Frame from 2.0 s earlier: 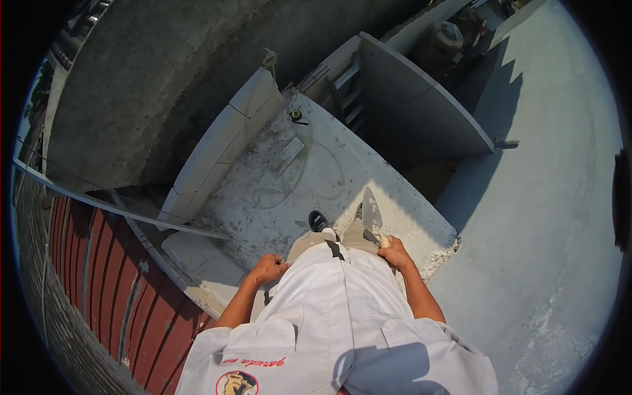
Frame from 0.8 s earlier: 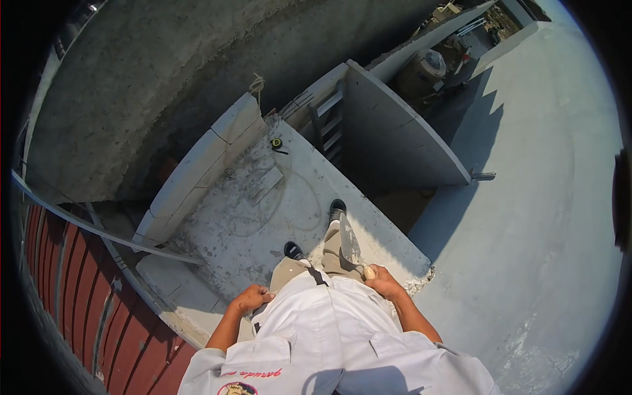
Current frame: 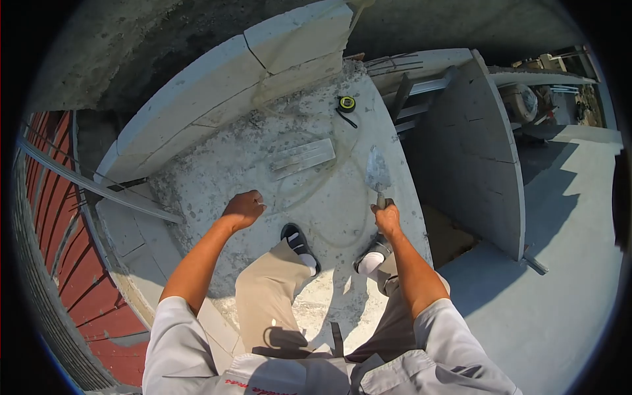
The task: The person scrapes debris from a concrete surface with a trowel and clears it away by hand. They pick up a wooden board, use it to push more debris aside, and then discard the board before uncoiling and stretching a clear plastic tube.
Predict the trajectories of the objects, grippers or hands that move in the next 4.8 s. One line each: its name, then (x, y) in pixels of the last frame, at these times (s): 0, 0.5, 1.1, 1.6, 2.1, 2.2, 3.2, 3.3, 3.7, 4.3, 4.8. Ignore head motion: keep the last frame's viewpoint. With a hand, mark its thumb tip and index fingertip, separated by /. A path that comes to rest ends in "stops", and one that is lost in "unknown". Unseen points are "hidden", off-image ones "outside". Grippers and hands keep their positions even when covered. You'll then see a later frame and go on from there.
pointed trowel with wooden handle: (378, 178) (381, 140) (291, 129) (265, 151) (261, 144) (256, 148) (333, 123) (352, 128) (324, 165) (367, 110) (352, 133)
rectangular plastering float: (302, 158) (305, 157) (212, 187) (205, 188) (214, 187) stops
yellow and black tape measure: (347, 104) (347, 104) (347, 104) (347, 104) (347, 104) (347, 104) (347, 104) (347, 104) (347, 104) (347, 104) (323, 135)
long clear plastic tube: (316, 183) (316, 183) (316, 183) (316, 183) (316, 183) (316, 183) (316, 183) (316, 183) (308, 156) (317, 162) (313, 172)
left hand: (264, 210)/(260, 203) (282, 172)/(281, 160) (229, 201)/(226, 191) (213, 202)/(210, 204) (222, 184)/(207, 180) (241, 177)/(227, 170) (271, 167)/(258, 150) (274, 159)/(265, 142) (302, 143)/(301, 129) (324, 155)/(327, 136) (335, 171)/(336, 154)
right hand: (373, 207)/(382, 206) (369, 167)/(378, 164) (307, 162)/(310, 148) (282, 164)/(283, 152) (272, 159)/(278, 148) (268, 167)/(272, 156) (337, 160)/(345, 149) (356, 163)/(363, 152) (345, 187)/(346, 175) (371, 141)/(377, 133) (378, 155)/(371, 141)

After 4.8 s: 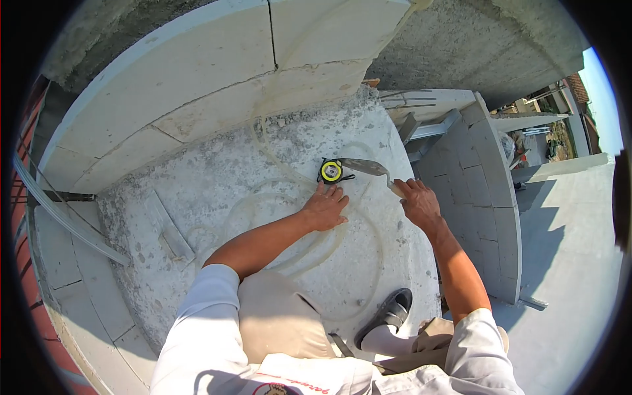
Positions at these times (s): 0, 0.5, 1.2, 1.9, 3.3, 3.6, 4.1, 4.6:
pointed trowel with wooden handle: (372, 171) (296, 157) (311, 150) (271, 164) (417, 163) (325, 164) (175, 198) (187, 193)
yellow and black tape measure: (331, 171) (323, 187) stops
long clear plastic tube: (304, 222) (284, 230) (286, 233) (275, 234) (297, 245) (291, 261) stops
left hand: (343, 221)/(344, 199) (321, 239)/(312, 227) (320, 240)/(312, 227) (313, 244)/(302, 234) (313, 244)/(303, 231) (319, 236)/(316, 218) (189, 214)/(189, 214) (196, 224)/(184, 214)
right hand: (405, 201)/(397, 182) (315, 180)/(315, 174) (328, 180)/(333, 166) (288, 183)/(288, 167) (410, 184)/(417, 179) (344, 219)/(355, 202) (367, 127)/(380, 112) (415, 36)/(424, 42)

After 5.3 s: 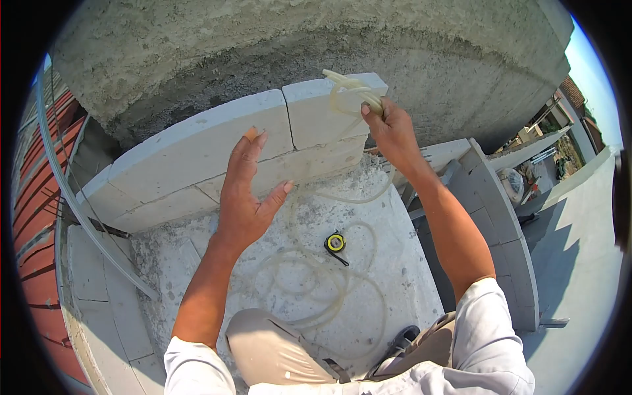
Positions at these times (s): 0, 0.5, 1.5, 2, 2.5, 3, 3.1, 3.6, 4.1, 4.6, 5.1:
long clear plastic tube: (321, 242) (335, 268) (395, 261) (418, 253) (446, 256) (428, 258) (423, 259) (458, 253) (468, 238) (546, 241) (517, 197)
left hand: (284, 184)/(266, 140) (334, 168)/(327, 171) (358, 96)/(380, 79) (402, 132)/(410, 148) (436, 154)/(434, 169) (425, 153)/(419, 167) (422, 153)/(415, 164) (448, 177)/(444, 170) (478, 118)/(471, 102) (502, 31)/(493, 35) outside
right hand: (365, 107)/(370, 115) (360, 178)/(362, 178) (470, 75)/(449, 60) (509, 24)/(486, 15) outside outside/(516, 4) outside/(515, 5) unknown

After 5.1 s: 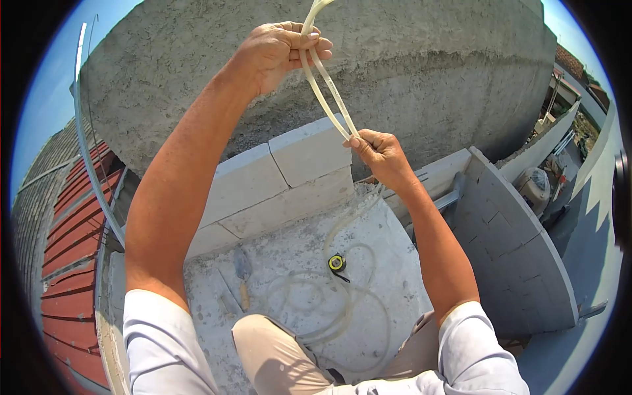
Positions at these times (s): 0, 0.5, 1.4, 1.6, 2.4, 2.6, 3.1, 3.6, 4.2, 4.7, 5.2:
long clear plastic tube: (367, 168) (378, 169) (366, 187) (372, 186) (371, 196) (372, 193) (357, 172) (367, 186) (363, 165) stops
left hand: (317, 32)/(321, 36) (306, 22)/(307, 25) (323, 49)/(318, 48) (326, 54)/(322, 55) (337, 69)/(334, 71) (335, 70)/(332, 71) (262, 33)/(266, 38) (340, 58)/(350, 63) (337, 54)/(342, 59) (341, 56)/(346, 65) (359, 74)/(358, 80)
right hand: (348, 140)/(347, 151) (361, 140)/(357, 148) (354, 147)/(364, 150) (354, 148)/(351, 141) (353, 144)/(359, 146) (340, 149)/(341, 136) (344, 129)/(340, 136) (357, 118)/(349, 135) (363, 134)/(379, 135) (362, 127)/(376, 136) (363, 131)/(373, 129)

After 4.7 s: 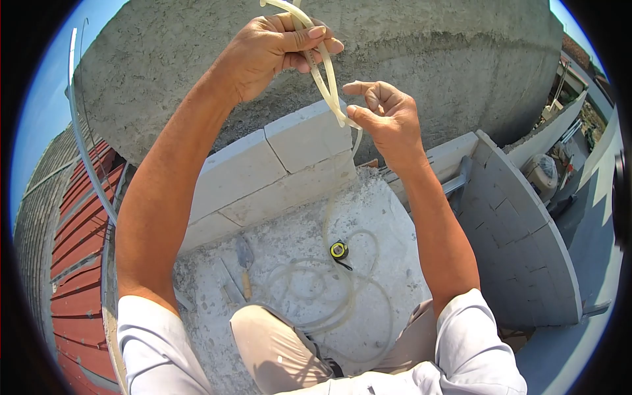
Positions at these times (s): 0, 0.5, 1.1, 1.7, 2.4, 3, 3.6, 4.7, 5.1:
long clear plastic tube: (354, 148) (357, 152) (353, 152) (349, 151) (360, 161) (362, 162) (358, 170) (342, 163) (352, 168)
left hand: (321, 31)/(329, 41) (343, 50)/(344, 57) (338, 48)/(338, 54) (330, 39)/(332, 49) (296, 2)/(295, 12) (315, 15)/(312, 27) (319, 44)/(313, 45) outside (275, 12)/(288, 22)
right hand: (353, 109)/(369, 118) (354, 112)/(364, 110) (349, 118)/(359, 109) (328, 107)/(338, 89) (330, 111)/(335, 116) (372, 97)/(384, 100) (349, 119)/(356, 124) (312, 125)/(308, 133) (322, 116)/(329, 125)

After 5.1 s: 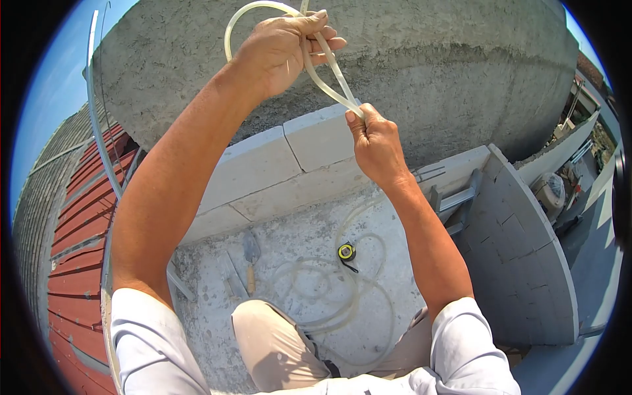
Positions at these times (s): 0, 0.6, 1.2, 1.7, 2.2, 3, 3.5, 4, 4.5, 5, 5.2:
yellow and black tape measure: (347, 252) (347, 252) (347, 252) (347, 252) (347, 252) (347, 252) (347, 252) (347, 252) (345, 250) (287, 230) (285, 230)
long clear plastic tube: (373, 168) (366, 155) (373, 163) (358, 170) (365, 162) (367, 160) (360, 207) (353, 249) (332, 233) (334, 246) (331, 252)
left hand: (311, 11)/(323, 22) (349, 23)/(359, 42) (347, 6)/(357, 23) outside outside outside unknown
right hand: (347, 116)/(353, 126) (366, 114)/(383, 120) (373, 114)/(382, 71) (340, 157)/(348, 98) (350, 120)/(344, 119) (346, 128)/(345, 122) unknown

